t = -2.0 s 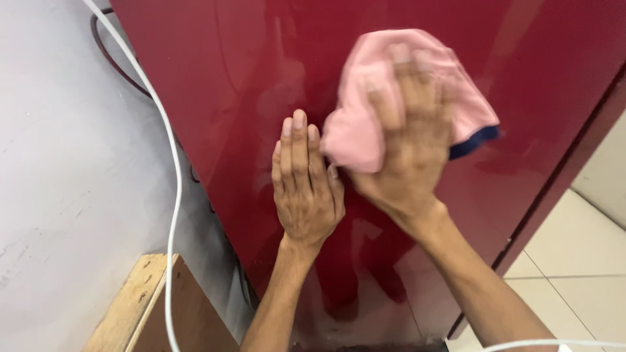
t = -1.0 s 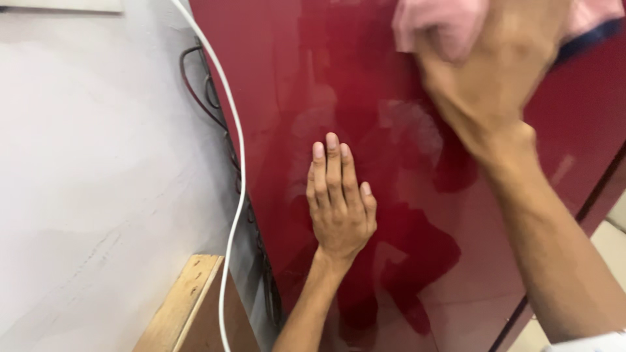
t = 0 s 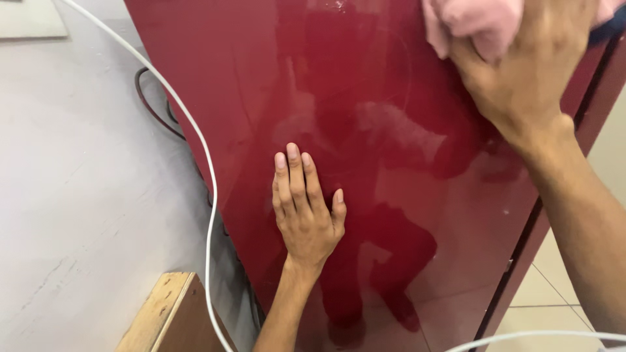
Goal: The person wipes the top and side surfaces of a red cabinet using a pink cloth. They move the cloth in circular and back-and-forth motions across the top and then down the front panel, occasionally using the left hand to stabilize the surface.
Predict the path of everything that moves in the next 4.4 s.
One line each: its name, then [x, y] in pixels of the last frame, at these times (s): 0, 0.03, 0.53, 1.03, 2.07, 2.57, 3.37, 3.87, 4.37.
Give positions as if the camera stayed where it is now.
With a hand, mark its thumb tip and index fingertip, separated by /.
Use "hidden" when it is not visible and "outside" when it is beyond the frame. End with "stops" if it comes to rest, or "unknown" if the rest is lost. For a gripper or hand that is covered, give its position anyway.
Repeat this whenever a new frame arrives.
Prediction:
pink cloth with navy trim: [497, 23] [517, 21] [522, 25] [309, 56] [493, 25] [226, 151] [272, 231] [349, 160] [294, 310]
left hand: [337, 187]/[304, 156] [337, 187]/[304, 156] [336, 185]/[303, 154] [343, 191]/[310, 159] [338, 185]/[306, 153] [252, 229]/[257, 210] [247, 212]/[236, 157] [254, 193]/[247, 157] [261, 192]/[248, 157]

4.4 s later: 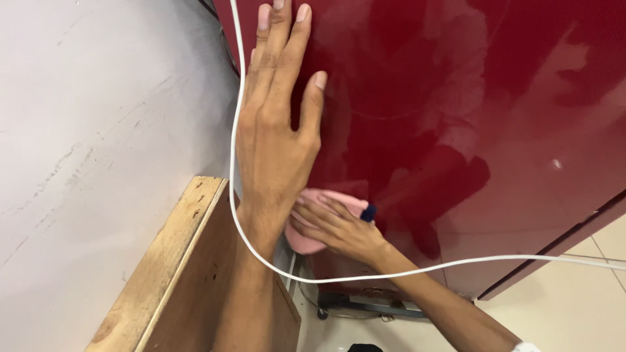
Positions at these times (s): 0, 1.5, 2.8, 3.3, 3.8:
pink cloth with navy trim: [323, 219] [267, 7] outside outside outside
left hand: [316, 75]/[304, 17] [382, 105]/[359, 29] [381, 109]/[315, 38] [382, 25]/outside outside
right hand: [321, 230]/[297, 215] [245, 71]/[211, 2] outside outside outside

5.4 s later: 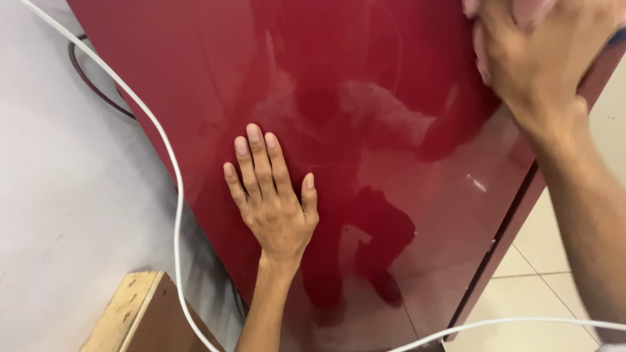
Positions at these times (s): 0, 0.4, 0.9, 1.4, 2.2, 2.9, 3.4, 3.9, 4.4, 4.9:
pink cloth with navy trim: hidden [441, 210] [416, 143] [351, 288] [333, 311] [326, 319] [458, 296] [442, 190] [229, 208] [441, 62]
left hand: [309, 172]/[269, 137] [306, 171]/[277, 137] [266, 193]/[291, 151] [253, 195]/[280, 164] [278, 195]/[291, 171] [337, 199]/[334, 171] [333, 202]/[334, 168] [296, 224]/[308, 186] [289, 238]/[295, 198] [260, 180]/[237, 136]

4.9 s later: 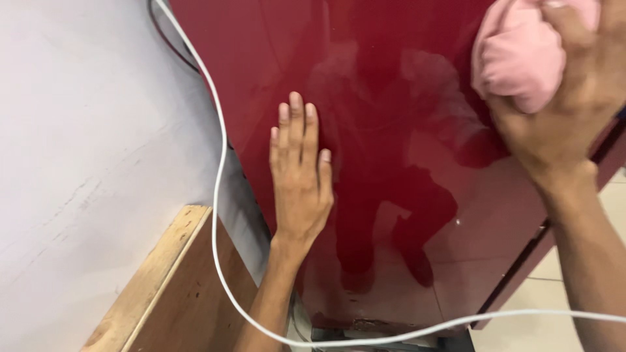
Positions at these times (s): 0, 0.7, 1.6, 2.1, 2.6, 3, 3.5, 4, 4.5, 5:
pink cloth with navy trim: [538, 49] outside outside outside outside outside outside outside outside outside
left hand: [322, 150]/[308, 107] [333, 193]/[314, 151] outside outside outside outside outside outside outside outside
right hand: [492, 84]/[538, 22] outside outside outside outside outside outside outside outside outside

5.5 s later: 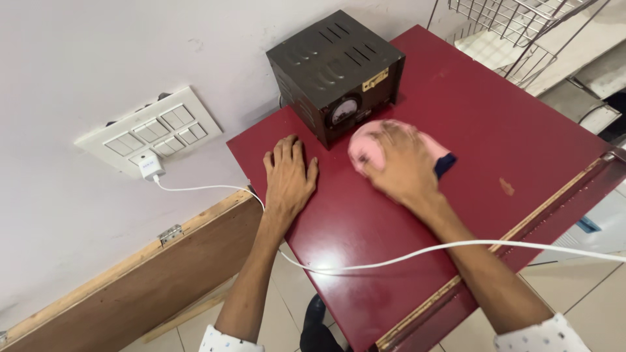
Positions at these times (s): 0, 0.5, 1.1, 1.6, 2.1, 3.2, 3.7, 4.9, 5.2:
pink cloth with navy trim: [396, 154] [424, 150] [404, 77] [430, 63] [544, 123] [439, 122] [360, 169] [295, 165] [294, 163]
left hand: [315, 160]/[295, 140] [315, 164]/[294, 139] [313, 174]/[295, 146] [317, 176]/[298, 149] [320, 165]/[302, 141] [323, 160]/[305, 136] [302, 160]/[302, 134] [253, 167]/[233, 145] [252, 168]/[236, 144]
right hand: [362, 165]/[375, 133] [393, 160]/[398, 129] [370, 87]/[373, 59] [408, 62]/[416, 50] [515, 119]/[530, 101] [406, 124]/[426, 97] [323, 184]/[340, 146] [267, 175]/[281, 144] [261, 169]/[280, 142]

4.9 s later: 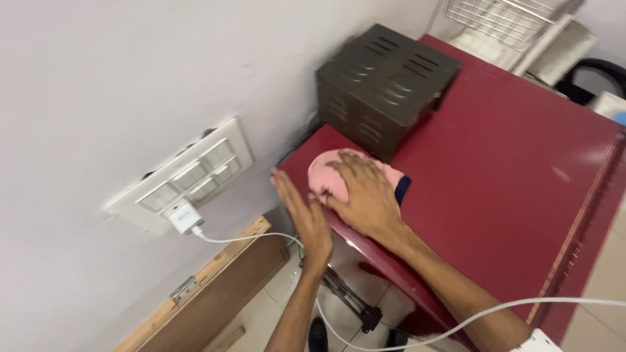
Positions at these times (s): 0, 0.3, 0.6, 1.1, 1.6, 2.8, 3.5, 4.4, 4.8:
pink cloth with navy trim: [354, 181] [352, 179] [319, 144] [350, 189] [315, 141] [352, 194] [306, 164] [359, 168] [453, 185]
left hand: [310, 192]/[280, 171] [308, 193]/[283, 169] [308, 189]/[282, 166] [303, 197]/[279, 170] [293, 185]/[274, 164] [306, 202]/[276, 178] [278, 203]/[262, 183] [329, 208]/[315, 170] [391, 201]/[395, 180]
right hand: [324, 197]/[332, 160] [317, 192]/[330, 159] [291, 156]/[303, 126] [319, 206]/[329, 171] [291, 161]/[295, 130] [324, 212]/[333, 174] [281, 184]/[281, 150] [348, 189]/[349, 154] [427, 196]/[429, 161]

